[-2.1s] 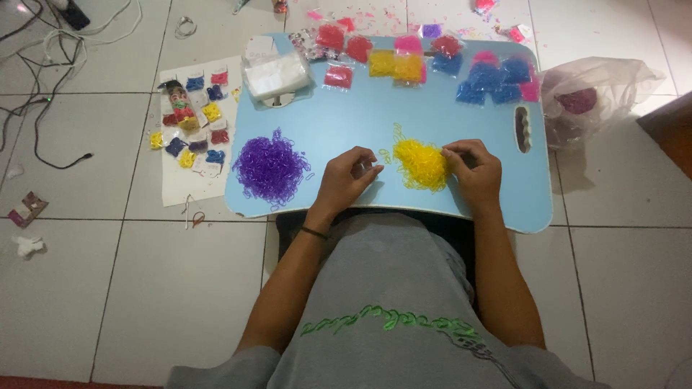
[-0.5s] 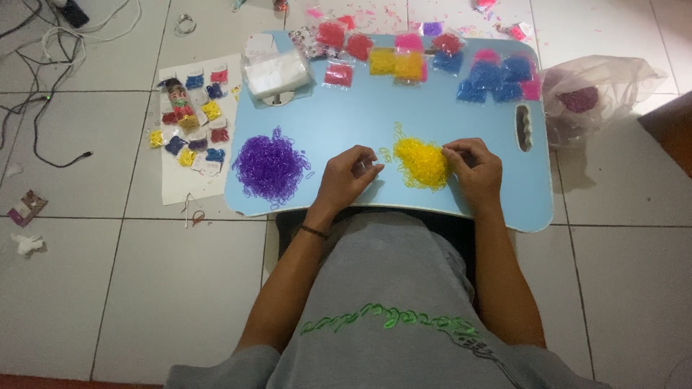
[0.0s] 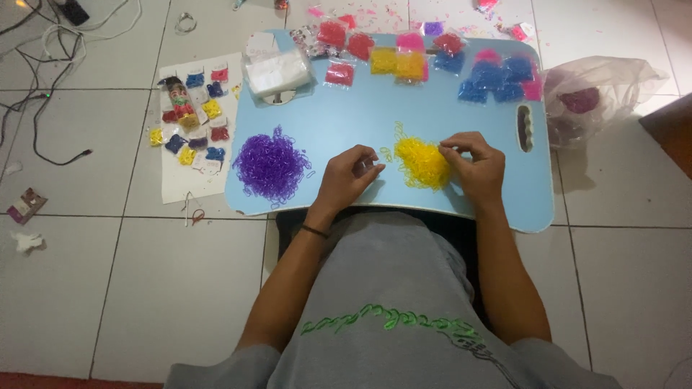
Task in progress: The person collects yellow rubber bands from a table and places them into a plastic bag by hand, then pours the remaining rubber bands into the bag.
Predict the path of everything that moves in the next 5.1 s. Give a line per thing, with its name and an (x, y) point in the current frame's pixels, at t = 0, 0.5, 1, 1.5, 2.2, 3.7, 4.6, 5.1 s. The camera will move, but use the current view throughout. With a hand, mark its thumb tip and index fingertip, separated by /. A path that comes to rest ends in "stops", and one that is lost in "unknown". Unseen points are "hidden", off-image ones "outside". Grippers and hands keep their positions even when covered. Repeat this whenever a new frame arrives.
small clear plastic bag: (369, 165) (371, 166) (371, 165) (370, 165) (370, 164) (372, 149) (371, 152) (375, 160)
left hand: (380, 168)/(377, 159) (383, 171)/(377, 161) (382, 171)/(376, 159) (382, 171)/(377, 158) (382, 170)/(377, 159) (385, 149)/(380, 140) (386, 153)/(380, 143) (391, 162)/(386, 151)
right hand: (442, 149)/(443, 145) (384, 159)/(380, 154) (379, 158)/(384, 157) (442, 156)/(455, 148) (456, 158)/(458, 158) (464, 155)/(463, 152) (462, 153)/(461, 152) (427, 138)/(430, 134)

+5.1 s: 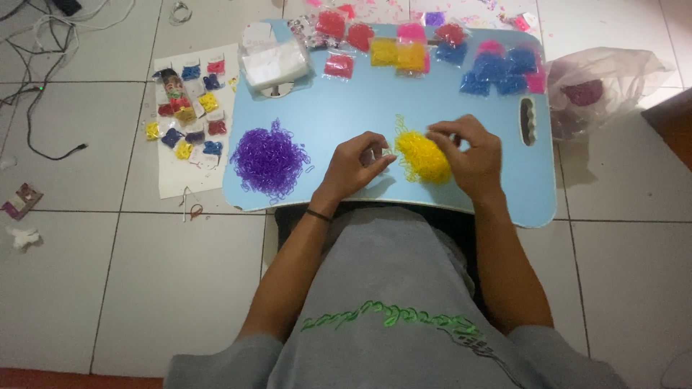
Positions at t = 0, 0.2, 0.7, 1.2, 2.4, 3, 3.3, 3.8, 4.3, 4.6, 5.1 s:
right hand: (429, 134)/(433, 129) (397, 143)/(393, 137) (387, 152)/(379, 149) (387, 152)/(381, 149) (386, 158)/(382, 153) (382, 167)/(371, 160) (402, 142)/(398, 140) (448, 154)/(456, 142) (457, 153)/(458, 153) stops

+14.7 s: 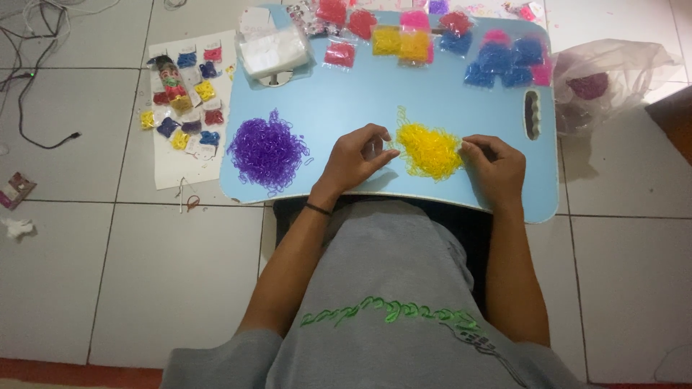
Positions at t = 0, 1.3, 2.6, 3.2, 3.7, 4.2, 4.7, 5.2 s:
right hand: (469, 146)/(467, 142) (393, 146)/(387, 148) (386, 146)/(378, 140) (434, 140)/(443, 126) (454, 156)/(456, 151) (468, 152)/(468, 146) (466, 151)/(469, 150) (451, 162)/(457, 158)

